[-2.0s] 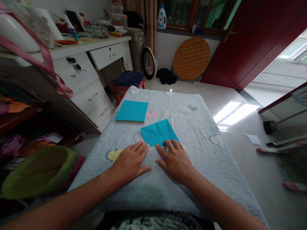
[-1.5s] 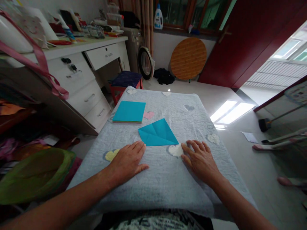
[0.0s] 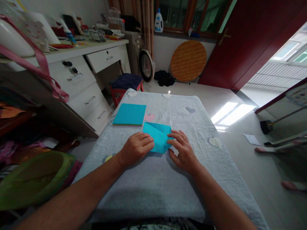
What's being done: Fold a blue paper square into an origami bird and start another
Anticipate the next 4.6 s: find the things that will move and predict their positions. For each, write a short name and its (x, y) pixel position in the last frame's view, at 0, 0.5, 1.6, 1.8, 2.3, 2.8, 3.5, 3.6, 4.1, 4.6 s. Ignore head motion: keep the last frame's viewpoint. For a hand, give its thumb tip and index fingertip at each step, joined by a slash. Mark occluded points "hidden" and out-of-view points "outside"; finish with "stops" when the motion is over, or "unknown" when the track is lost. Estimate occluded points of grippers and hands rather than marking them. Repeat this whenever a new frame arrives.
left hand: (152, 145)/(154, 147) (154, 153)/(153, 155) (162, 157)/(160, 160) (162, 160)/(160, 161) (159, 152)/(156, 154) (158, 145)/(152, 149) (155, 142)/(151, 144) (155, 141)/(151, 143) (154, 139)/(151, 142) (154, 139)/(151, 141)
right hand: (172, 150)/(166, 145) (178, 150)/(171, 147) (180, 149)/(174, 150) (182, 149)/(176, 150) (177, 148)/(174, 147) (177, 146)/(174, 147) (176, 147)/(175, 149) stops

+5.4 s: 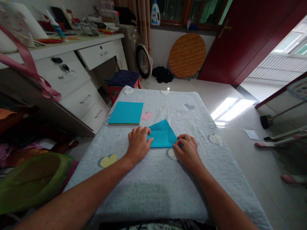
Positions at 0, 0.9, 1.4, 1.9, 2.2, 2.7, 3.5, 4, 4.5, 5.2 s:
left hand: (151, 138)/(150, 134) (166, 168)/(167, 145) (166, 168)/(167, 145) (166, 165)/(167, 146) (165, 166)/(169, 147) (167, 170)/(170, 148) stops
right hand: (175, 144)/(175, 148) (177, 144)/(177, 148) (182, 146)/(180, 144) (179, 145)/(178, 147) (179, 144)/(178, 148) (179, 144)/(178, 148) (184, 145)/(183, 148) (175, 145)/(182, 138) (178, 145)/(183, 138) (185, 149)/(179, 146)

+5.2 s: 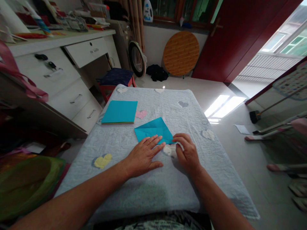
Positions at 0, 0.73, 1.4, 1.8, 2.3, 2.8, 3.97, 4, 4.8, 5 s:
left hand: (164, 166)/(165, 145) (163, 165)/(165, 144) (163, 166)/(165, 145) (162, 165)/(164, 144) (161, 165)/(164, 144) (161, 165)/(163, 144) (150, 162)/(140, 149) (150, 162)/(140, 149) (141, 132)/(143, 125) (140, 131)/(144, 125)
right hand: (179, 144)/(173, 142) (179, 145)/(175, 142) (175, 141)/(173, 144) (176, 141)/(175, 143) (184, 141)/(178, 138) (161, 156)/(154, 147) (169, 164)/(170, 143) (170, 163)/(171, 143) (171, 142)/(167, 138) (170, 140)/(167, 141)

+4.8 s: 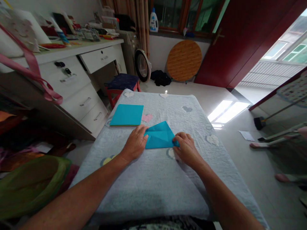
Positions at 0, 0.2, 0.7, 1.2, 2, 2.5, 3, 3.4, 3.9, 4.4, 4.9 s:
creased blue origami paper square: (159, 136) (158, 136) (159, 129) (162, 128) (158, 136) stops
left hand: (147, 135)/(149, 128) (147, 134)/(150, 129) (151, 137)/(153, 133) (150, 145)/(159, 132) (155, 152)/(158, 153) (155, 149)/(155, 152) (154, 144)/(151, 146) (151, 142)/(149, 144) stops
right hand: (176, 146)/(172, 141) (175, 144)/(172, 145) (176, 142)/(170, 138) (172, 144)/(163, 141) (173, 148)/(169, 143) (173, 148)/(170, 148) (174, 146)/(173, 147) (174, 144)/(174, 147) stops

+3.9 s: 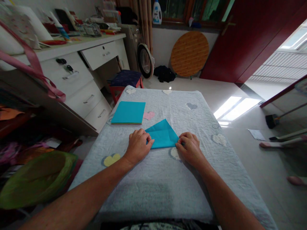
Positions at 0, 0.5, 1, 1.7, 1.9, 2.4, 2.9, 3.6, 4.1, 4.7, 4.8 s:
left hand: (152, 140)/(149, 143) (152, 139)/(149, 143) (152, 139)/(149, 143) (152, 139)/(150, 141) (153, 139)/(154, 139) (167, 168)/(169, 146) (169, 168)/(169, 146) (168, 168)/(169, 146) (168, 167)/(169, 147) (168, 168)/(169, 147) (169, 169)/(171, 147)
right hand: (177, 143)/(179, 147) (177, 143)/(178, 147) (177, 143)/(178, 146) (177, 143)/(178, 147) (177, 143)/(178, 146) (179, 143)/(179, 146) (183, 142)/(183, 145) (182, 146)/(181, 142) (183, 144)/(180, 146) stops

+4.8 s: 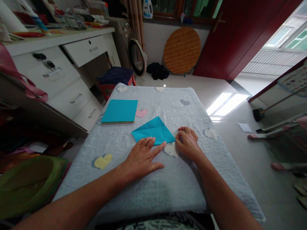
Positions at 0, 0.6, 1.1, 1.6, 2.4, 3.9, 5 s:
left hand: (163, 165)/(165, 144) (165, 165)/(166, 142) (165, 165)/(166, 143) (165, 164)/(166, 143) (156, 167)/(155, 145) (137, 130)/(140, 123) (140, 128)/(140, 120)
right hand: (178, 139)/(176, 140) (170, 140)/(174, 133) (173, 140)/(176, 129) (183, 135)/(183, 127) (162, 148)/(157, 148) (163, 143)/(158, 141) (167, 150)/(162, 151)

